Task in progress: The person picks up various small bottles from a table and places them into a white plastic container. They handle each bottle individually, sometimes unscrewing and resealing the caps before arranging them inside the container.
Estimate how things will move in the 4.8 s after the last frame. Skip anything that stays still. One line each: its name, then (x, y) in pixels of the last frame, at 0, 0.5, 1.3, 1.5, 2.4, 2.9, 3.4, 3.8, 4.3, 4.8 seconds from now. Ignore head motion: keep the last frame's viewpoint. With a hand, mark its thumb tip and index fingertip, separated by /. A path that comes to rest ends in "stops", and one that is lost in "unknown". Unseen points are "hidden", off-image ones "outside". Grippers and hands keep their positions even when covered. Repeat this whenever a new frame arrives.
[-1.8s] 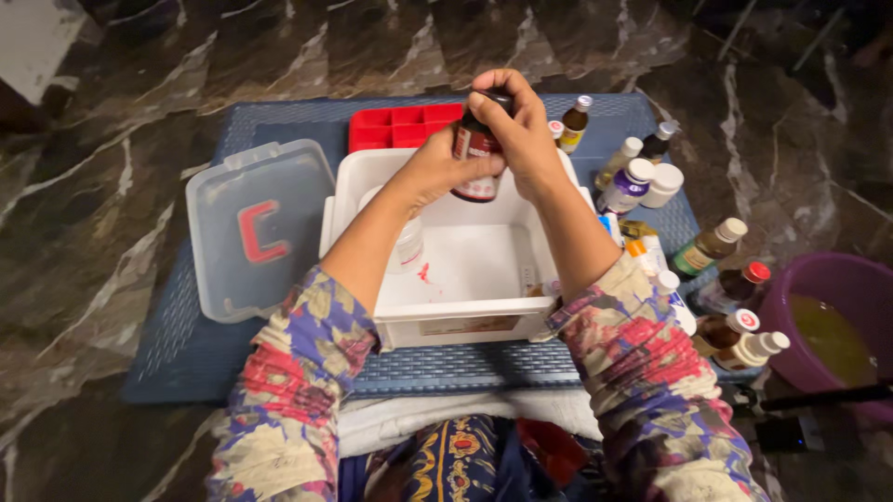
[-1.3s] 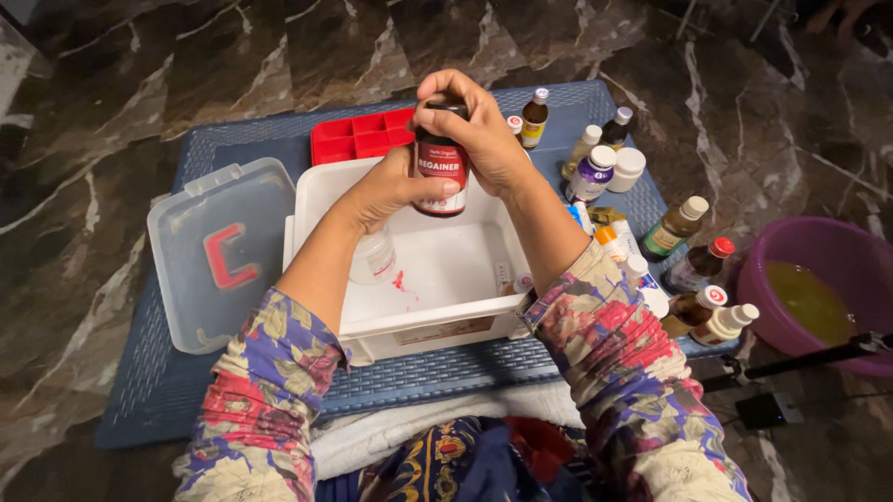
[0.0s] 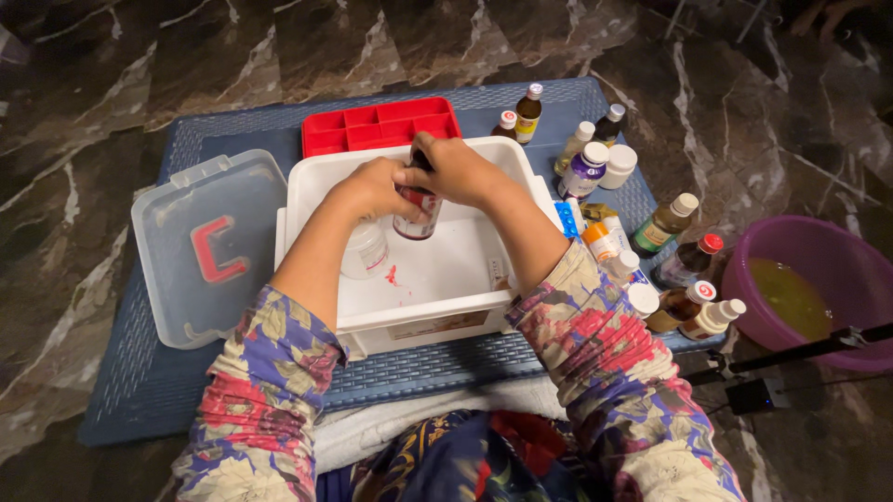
dark bottle with red label and black cap: (417, 201) (417, 220) (405, 233) stops
purple bottle with white cap: (583, 170) (583, 170) (583, 170) (583, 170) (583, 170) (583, 176) (535, 106) (438, 139) (432, 139) (431, 128)
left hand: (418, 225)/(418, 194) (407, 232)/(410, 201) (406, 207)/(406, 186) (409, 209)/(407, 187) (489, 222)/(488, 191) (476, 201)/(473, 181) (478, 180)/(460, 143) (480, 172)/(448, 115) (466, 160)/(424, 100) (463, 153)/(423, 109)
right hand: (398, 178)/(420, 156) (426, 230)/(419, 184) (417, 236)/(407, 197) (421, 230)/(414, 200) (599, 170)/(610, 128) (589, 175)/(607, 145) (556, 82)/(584, 55) (452, 104)/(464, 89) (434, 81)/(429, 101) (449, 74)/(424, 90)

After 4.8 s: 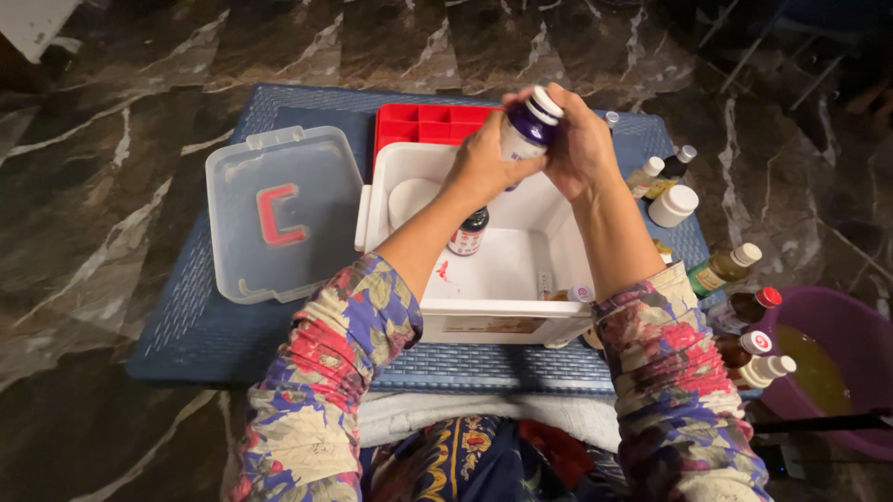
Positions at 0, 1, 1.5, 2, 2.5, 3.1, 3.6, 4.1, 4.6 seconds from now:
purple bottle with white cap: (527, 132) (553, 137) (574, 158) (572, 153) (581, 145) (596, 149) (571, 125) (591, 154) (568, 145)
left hand: (543, 162)/(510, 113) (548, 171)/(520, 116) (554, 192)/(551, 170) (548, 180)/(550, 149) (549, 169)/(546, 151) (548, 177)/(543, 139) (543, 155)/(515, 118) (555, 181)/(552, 161) (553, 180)/(521, 143)
right hand: (556, 85)/(526, 96) (556, 94)/(536, 104) (566, 82)/(541, 129) (524, 130)/(526, 94) (522, 127)/(512, 119) (533, 131)/(521, 128) (529, 101)/(530, 80) (539, 118)/(533, 107) (525, 124)/(530, 113)

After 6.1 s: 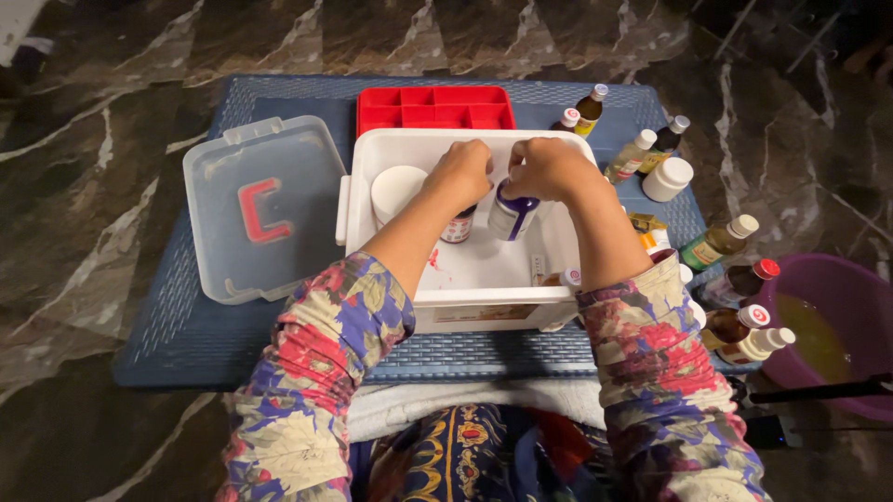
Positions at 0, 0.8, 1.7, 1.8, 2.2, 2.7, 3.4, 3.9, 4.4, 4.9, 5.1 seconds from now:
brown syrup bottle with green label: (717, 244) (717, 244) (717, 244) (717, 244) (717, 244) (730, 235) (736, 104) (553, 121) (518, 110) (534, 126) (548, 125)
left hand: (486, 183)/(485, 170) (488, 174)/(485, 167) (525, 186)/(516, 181) (543, 189)/(536, 186) (624, 229)/(619, 215) (627, 217)/(620, 207) (557, 171)/(548, 152) (567, 159)/(546, 108) (537, 113)/(522, 117) (553, 125)/(552, 123) (548, 107)/(553, 119)
right hand: (511, 193)/(518, 175) (503, 217)/(499, 190) (571, 158)/(573, 137) (619, 160)/(627, 140) (726, 221)/(739, 190) (716, 230)/(725, 211) (714, 88)/(747, 64) (557, 85)/(576, 79) (519, 44)/(528, 32) (533, 65)/(527, 32) (553, 65)/(538, 29)

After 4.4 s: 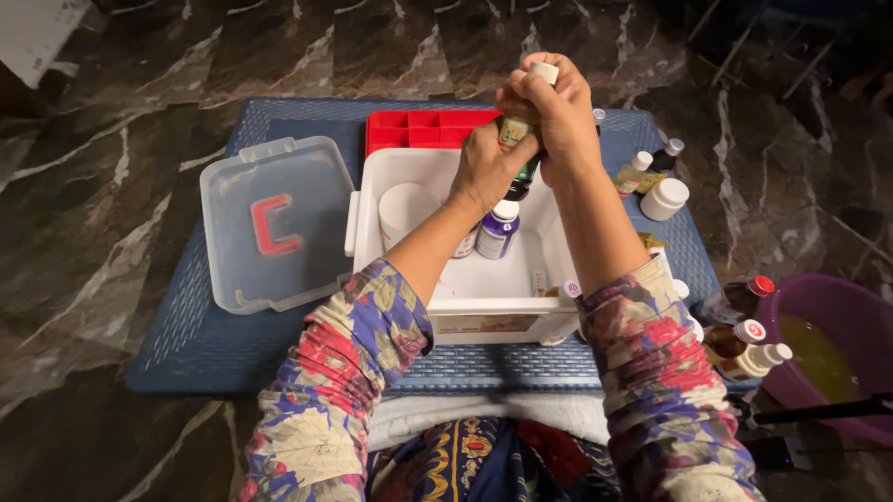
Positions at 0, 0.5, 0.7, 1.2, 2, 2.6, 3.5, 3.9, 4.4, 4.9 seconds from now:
brown syrup bottle with green label: (520, 134) (535, 147) (547, 146) (551, 140) (533, 136) (535, 136) (533, 137) (530, 134) (521, 140) (529, 159)
left hand: (538, 137)/(524, 142) (553, 148)/(552, 147) (548, 132)/(553, 143) (539, 120)/(564, 142) (556, 137)/(545, 126) (503, 100)/(532, 137) (547, 164)/(524, 124) (539, 157)/(516, 117) (535, 159)/(528, 121) (546, 170)/(547, 143)
right hand: (521, 75)/(529, 64) (534, 94)/(528, 65) (552, 94)/(539, 62) (557, 83)/(551, 42) (538, 98)/(517, 98) (542, 91)/(515, 91) (514, 112)/(521, 84) (512, 112)/(510, 89) (531, 87)/(520, 68) (532, 102)/(525, 101)

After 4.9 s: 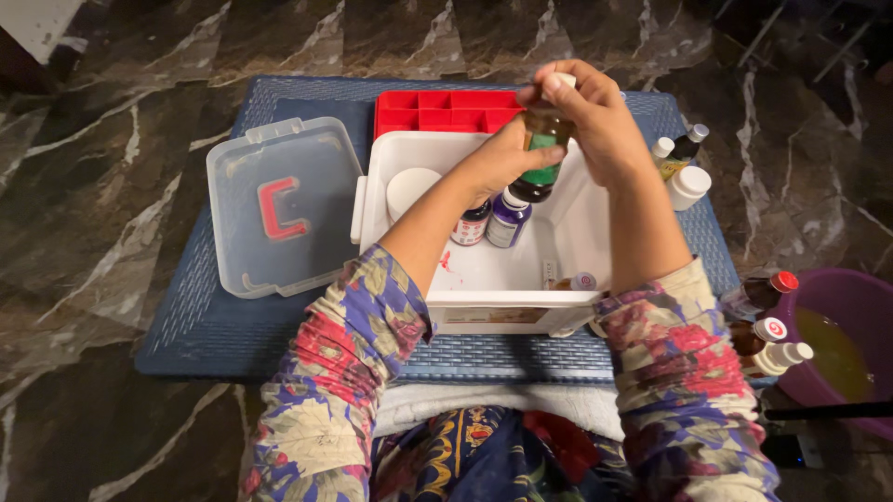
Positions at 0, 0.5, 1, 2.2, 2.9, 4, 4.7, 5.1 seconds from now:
brown syrup bottle with green label: (543, 142) (567, 181) (565, 191) (549, 207) (557, 204) stops
left hand: (560, 154)/(562, 125) (558, 201)/(552, 181) (547, 197)/(550, 179) (543, 178)/(529, 178) (554, 176)/(544, 172) (773, 246)/(763, 228) (715, 187)/(712, 154) (714, 190)/(705, 157)
right hand: (549, 80)/(541, 79) (560, 156)/(576, 132) (579, 175)/(584, 157) (556, 192)/(569, 175) (657, 143)/(663, 123) (787, 246)/(786, 221) (684, 194)/(710, 163) (683, 196)/(709, 170)

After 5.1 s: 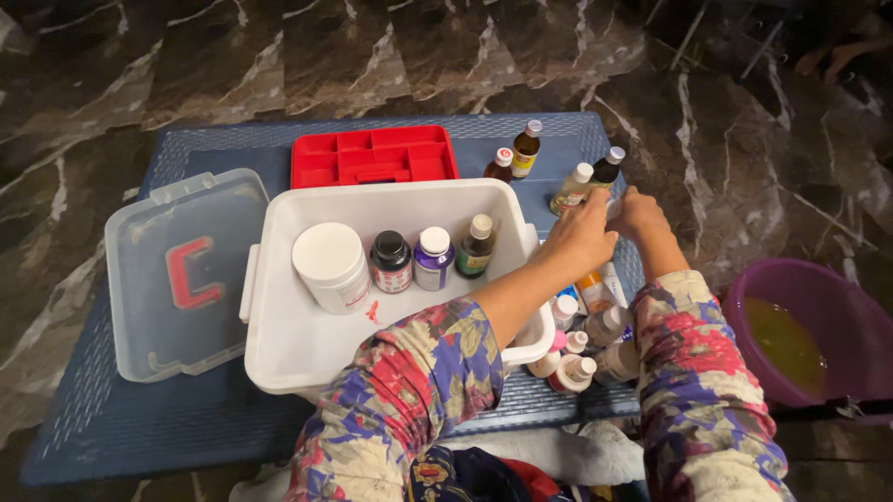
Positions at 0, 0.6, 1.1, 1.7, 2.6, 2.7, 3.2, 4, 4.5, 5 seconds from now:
small white jar: (614, 212) (609, 190) (403, 213) (383, 206) (379, 233) (374, 244) (362, 253) hidden hidden hidden
left hand: (615, 235)/(603, 202) (605, 235)/(589, 164) (429, 249)/(412, 184) (414, 235)/(385, 186) (404, 267)/(389, 200) (390, 277)/(383, 219) (378, 291)/(376, 224) (353, 219)/(359, 225) (355, 215)/(363, 216) (356, 215)/(363, 219)
right hand: (604, 227)/(627, 198) (605, 195)/(635, 160) (398, 213)/(423, 181) (388, 159)/(402, 189) (373, 203)/(396, 209) (367, 229)/(389, 219) (358, 267)/(377, 229) (331, 372)/(317, 341) (347, 349)/(332, 333) (342, 343)/(337, 322)

